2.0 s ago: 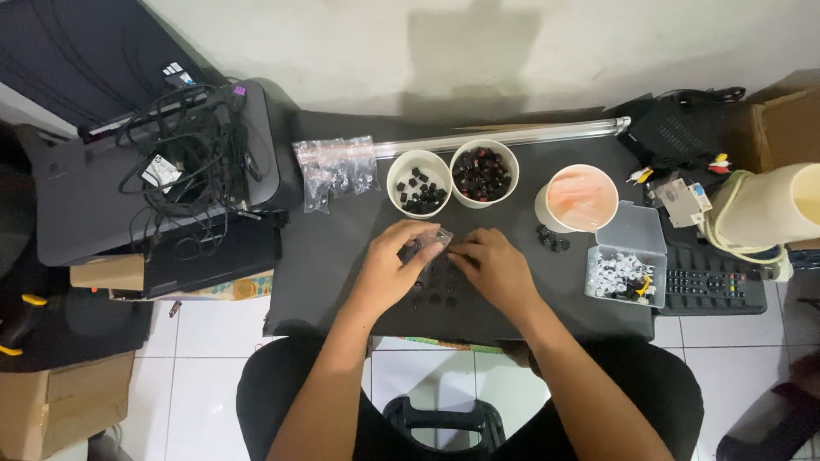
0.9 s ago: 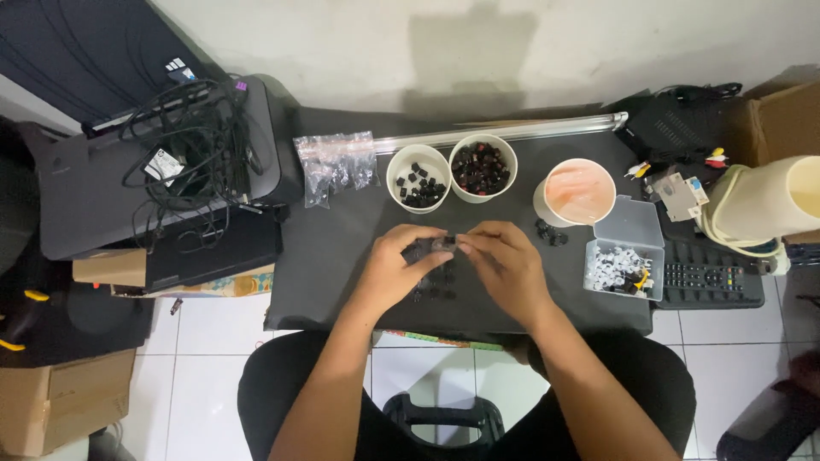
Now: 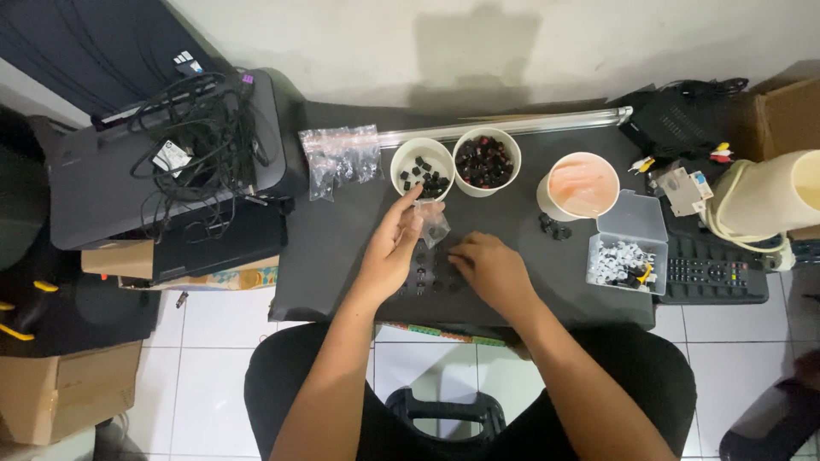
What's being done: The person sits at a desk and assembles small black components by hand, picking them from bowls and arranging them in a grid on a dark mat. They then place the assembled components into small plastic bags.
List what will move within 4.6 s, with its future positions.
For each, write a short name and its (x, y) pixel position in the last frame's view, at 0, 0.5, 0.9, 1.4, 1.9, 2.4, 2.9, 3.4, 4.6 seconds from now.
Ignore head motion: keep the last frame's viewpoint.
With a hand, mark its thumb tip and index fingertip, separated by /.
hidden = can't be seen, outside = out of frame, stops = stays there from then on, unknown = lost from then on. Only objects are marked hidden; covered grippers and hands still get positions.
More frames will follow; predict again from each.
small clear zip bag: (432, 223) (436, 232) (442, 242) (434, 237) (432, 237) (433, 234) (436, 242) (431, 234) (436, 244)
small black component: (451, 257) (472, 224) (461, 236) hidden hidden hidden hidden hidden hidden
small black component: (454, 273) (454, 273) (454, 273) (454, 273) (453, 273) (457, 254) (449, 241) hidden hidden
small black component: (454, 288) (454, 288) (454, 288) (454, 288) (454, 288) (454, 288) (454, 288) (454, 288) (451, 240)
left hand: (416, 220)/(420, 186) (451, 244)/(443, 215) (456, 254)/(450, 227) (449, 247)/(443, 219) (447, 245)/(441, 218) (448, 248)/(439, 216) (452, 256)/(448, 223) (442, 247)/(438, 217) (450, 257)/(447, 220)
right hand: (454, 259)/(455, 255) (475, 230)/(478, 222) (465, 243)/(464, 227) (467, 248)/(461, 238) (457, 275)/(455, 270) (465, 256)/(460, 250) (461, 247)/(456, 239) (471, 252)/(467, 240) (456, 252)/(456, 233)

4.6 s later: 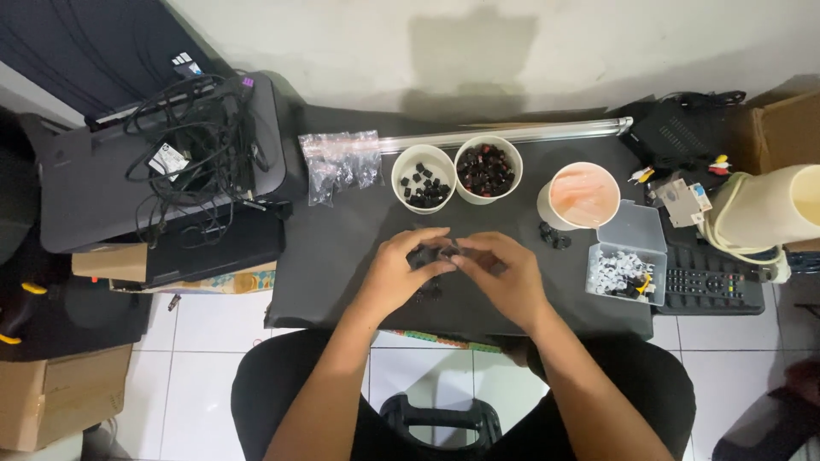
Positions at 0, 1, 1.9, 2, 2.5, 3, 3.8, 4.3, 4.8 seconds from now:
small clear zip bag: (438, 252) (446, 248) (452, 252) (457, 249) (459, 249) (459, 249) (457, 256) (469, 243) (478, 234)
left hand: (451, 265)/(449, 228) (455, 252)/(446, 232) (446, 240)/(447, 235) (447, 243)/(446, 236) (460, 248)/(459, 243) (457, 246)/(461, 244) (450, 241)/(452, 237) (463, 261)/(458, 246) (456, 244)/(455, 242)
right hand: (458, 261)/(458, 242) (466, 248)/(466, 243) (470, 248)/(471, 245) (475, 248)/(474, 245) (469, 250)/(468, 250) (467, 250)/(468, 246) (468, 248)/(470, 250) (487, 236)/(483, 239) (506, 228)/(499, 234)

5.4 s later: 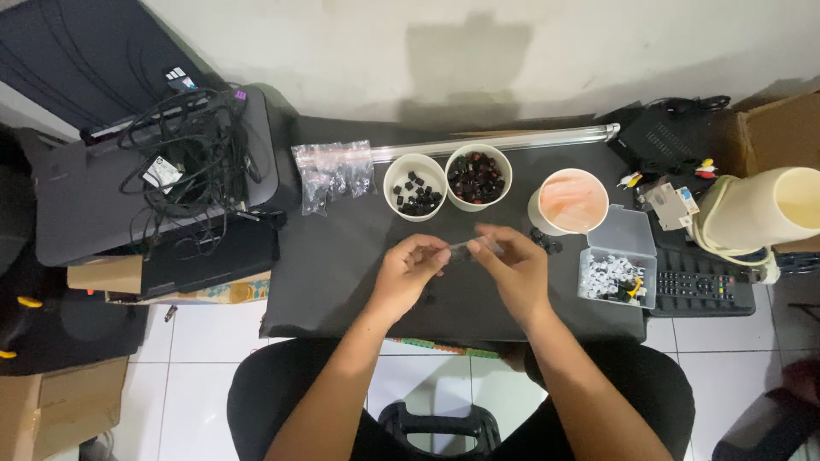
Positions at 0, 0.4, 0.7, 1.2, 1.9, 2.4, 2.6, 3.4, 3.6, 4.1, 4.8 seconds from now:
small clear zip bag: (465, 248) (459, 246) (461, 249) (454, 252) (461, 248) (456, 253) (429, 248) (320, 190) stops
left hand: (446, 256)/(445, 249) (445, 248)/(441, 243) (445, 245)/(444, 237) (437, 239)/(440, 240) (447, 253)/(445, 250) (437, 260)/(437, 257) (411, 258)/(410, 255) (320, 210)/(321, 215) (323, 208)/(323, 217) (355, 235)/(358, 235) (519, 261)/(516, 259)
right hand: (471, 245)/(477, 235) (474, 240)/(474, 234) (479, 239)/(476, 235) (473, 242)/(472, 238) (472, 239)/(473, 234) (466, 245)/(468, 240) (437, 238)/(439, 233) (329, 173)/(332, 170) (329, 169)/(329, 164) (360, 233)/(361, 232) (539, 250)/(537, 249)

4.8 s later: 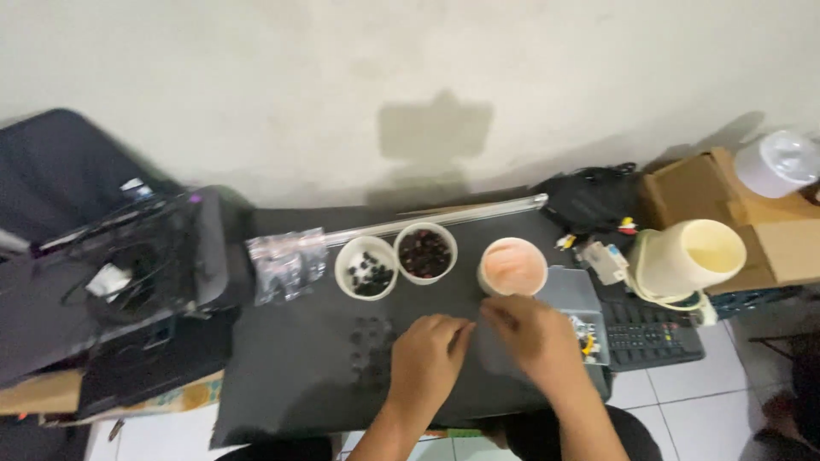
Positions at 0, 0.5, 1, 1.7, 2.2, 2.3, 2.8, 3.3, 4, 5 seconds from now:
small clear zip bag: hidden hidden hidden (531, 260) (510, 275) (489, 279) (382, 352) (383, 348) (398, 354) (378, 347)
left hand: (471, 329)/(469, 327) (509, 277)/(500, 272) (515, 276)/(507, 277) (531, 270)/(521, 253) (525, 274)/(509, 259) (499, 284)/(491, 274) (383, 343)/(382, 341) (404, 356)/(386, 335) (403, 348)/(395, 344) (382, 345)/(376, 326)
right hand: (489, 316)/(489, 315) (531, 282)/(534, 272) (542, 272)/(540, 267) (548, 270)/(546, 260) (524, 272)/(523, 268) (501, 285)/(500, 278) (405, 350)/(402, 342) (406, 342)/(395, 332) (404, 341)/(404, 332) (404, 329)/(396, 330)

